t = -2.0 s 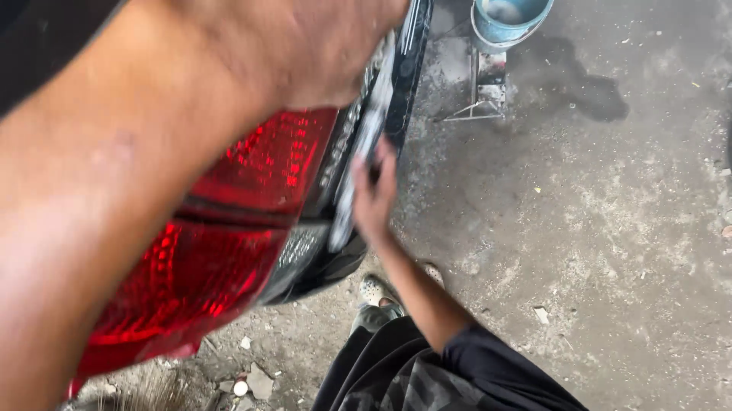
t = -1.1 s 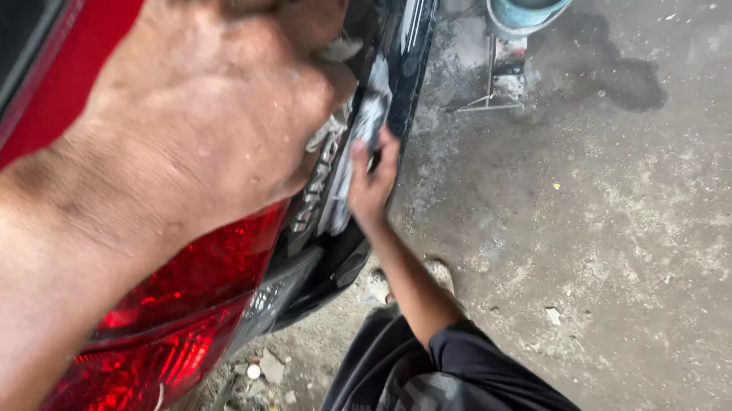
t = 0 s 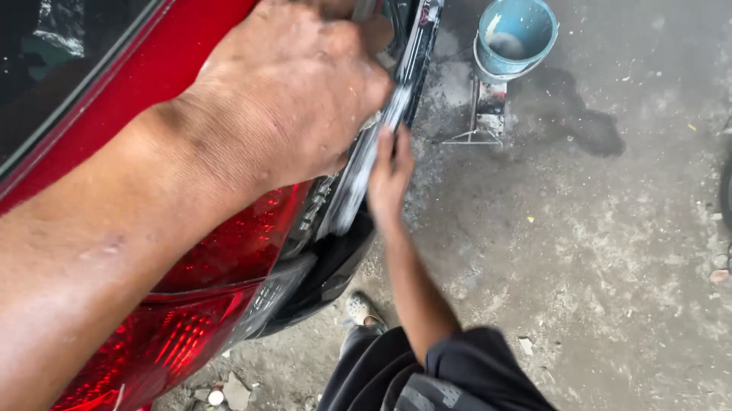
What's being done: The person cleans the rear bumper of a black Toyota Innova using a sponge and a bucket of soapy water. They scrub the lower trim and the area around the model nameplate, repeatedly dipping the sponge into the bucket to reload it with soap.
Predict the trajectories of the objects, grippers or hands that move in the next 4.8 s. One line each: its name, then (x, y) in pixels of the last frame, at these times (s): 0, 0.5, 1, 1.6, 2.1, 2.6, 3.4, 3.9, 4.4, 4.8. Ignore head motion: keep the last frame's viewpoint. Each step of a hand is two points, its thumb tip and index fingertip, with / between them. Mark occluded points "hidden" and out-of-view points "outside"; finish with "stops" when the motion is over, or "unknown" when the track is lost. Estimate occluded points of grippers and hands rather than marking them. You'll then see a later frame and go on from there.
long sanding block wrapped in dusty black sandpaper: (372, 158) (361, 165) (394, 112) (348, 198) (362, 159) (387, 95) (389, 120) (373, 163) (359, 156) (397, 183)
crumpled off-white rag: hidden hidden hidden (368, 64) (363, 89) (367, 84) (374, 74) (375, 84) (353, 50) (351, 53)
left hand: (328, 107)/(338, 90) (333, 90)/(342, 75) (342, 90)/(341, 78) (331, 69)/(325, 40) (340, 68)/(341, 55) (348, 68)/(349, 51) (336, 70)/(339, 47) (331, 71)/(334, 46) (313, 82)/(327, 55) (331, 94)/(328, 40)
right hand: (387, 123)/(382, 121) (371, 135)/(386, 121) (391, 99)/(404, 87) (347, 178)/(366, 155) (365, 138)/(384, 118) (395, 75)/(408, 66) (391, 104)/(392, 97) (375, 146)/(393, 128) (362, 144)/(378, 131) (410, 154)/(397, 155)

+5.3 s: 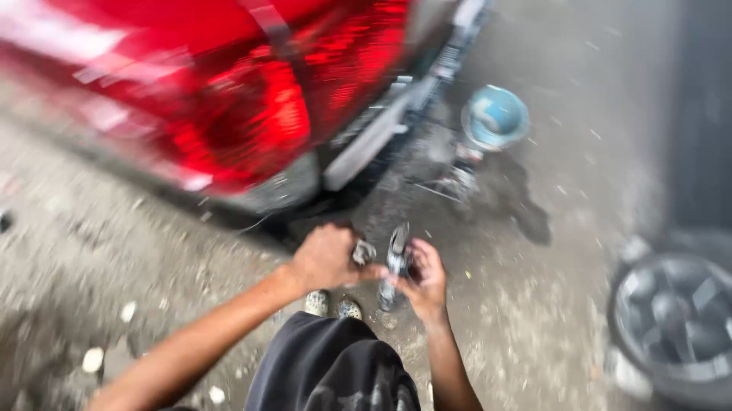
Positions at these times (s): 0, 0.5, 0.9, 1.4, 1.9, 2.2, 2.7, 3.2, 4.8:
long sanding block wrapped in dusty black sandpaper: (395, 266) (175, 325) (13, 368) outside outside outside outside outside outside
left hand: (383, 277)/(355, 254) (178, 327)/(170, 321) outside/(2, 382) outside outside outside outside outside outside
right hand: (392, 275)/(412, 239) (190, 336)/(164, 306) (204, 290)/(224, 283) outside outside outside outside outside outside

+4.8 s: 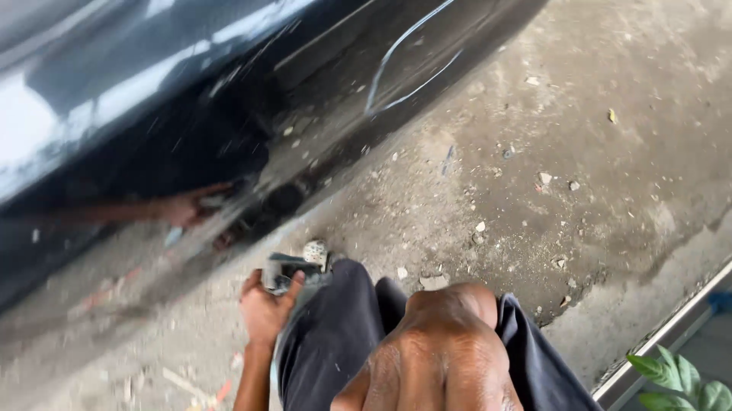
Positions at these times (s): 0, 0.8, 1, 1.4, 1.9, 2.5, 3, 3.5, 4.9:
long sanding block wrapped in dusty black sandpaper: (293, 271) (538, 130) (590, 95) (605, 26) outside outside outside outside outside
left hand: (301, 277)/(276, 282) (543, 134)/(529, 129) (593, 104)/(578, 98) (610, 35)/(596, 42) outside outside outside outside unknown
right hand: outside/(449, 408) (546, 140)/(565, 121) (589, 108)/(606, 85) (613, 31)/(621, 15) outside outside outside outside outside

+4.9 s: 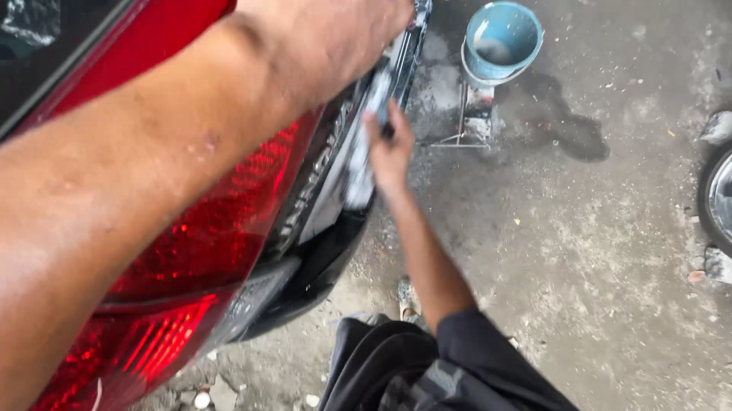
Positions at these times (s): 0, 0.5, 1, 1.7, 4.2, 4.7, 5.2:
long sanding block wrapped in dusty black sandpaper: (372, 139) (369, 146) (348, 183) (341, 191) (358, 168) (375, 140) (373, 146)
crumpled off-white rag: hidden hidden hidden hidden (388, 56) (395, 52) (402, 47)
right hand: (367, 113)/(390, 98) (369, 116)/(387, 98) (354, 146)/(372, 125) (348, 156)/(369, 135) (358, 150)/(377, 133) (366, 131)/(371, 136) (372, 131)/(386, 127)

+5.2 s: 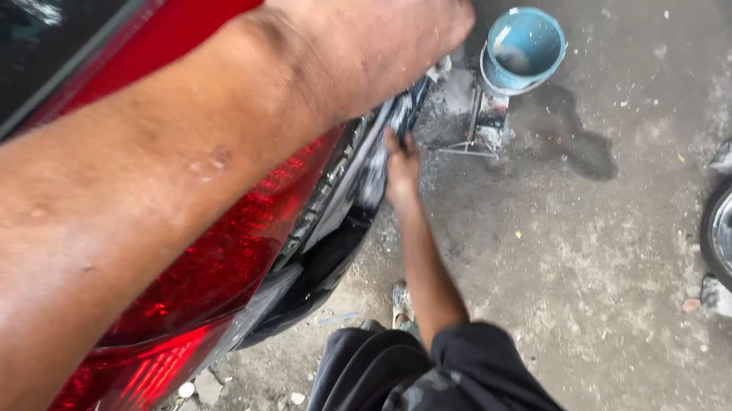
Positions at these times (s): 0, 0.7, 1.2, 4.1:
long sanding block wrapped in dusty black sandpaper: (384, 154) (383, 168) (392, 140) (390, 137)
crumpled off-white rag: (438, 69) (429, 70) (423, 71) (429, 60)
right hand: (386, 139)/(399, 135) (381, 152)/(384, 148) (389, 132)/(391, 135) (388, 126)/(388, 129)

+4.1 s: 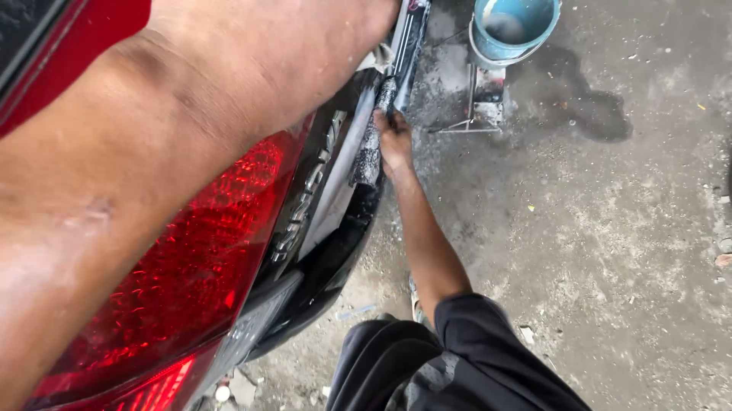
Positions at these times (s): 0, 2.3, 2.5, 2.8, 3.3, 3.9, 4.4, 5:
long sanding block wrapped in dusty black sandpaper: (376, 131) (333, 197) (369, 146) (345, 177) (397, 156) (441, 93) (485, 85) (462, 115)
crumpled off-white rag: (377, 57) hidden hidden hidden (375, 70) (369, 86) (363, 103) (361, 143)
right hand: (373, 121)/(374, 124) (348, 171)/(363, 159) (370, 132)/(373, 129) (352, 159)/(364, 143) (419, 124)/(386, 109) (482, 71)/(458, 46) (555, 106)/(509, 60) (510, 95)/(474, 68)

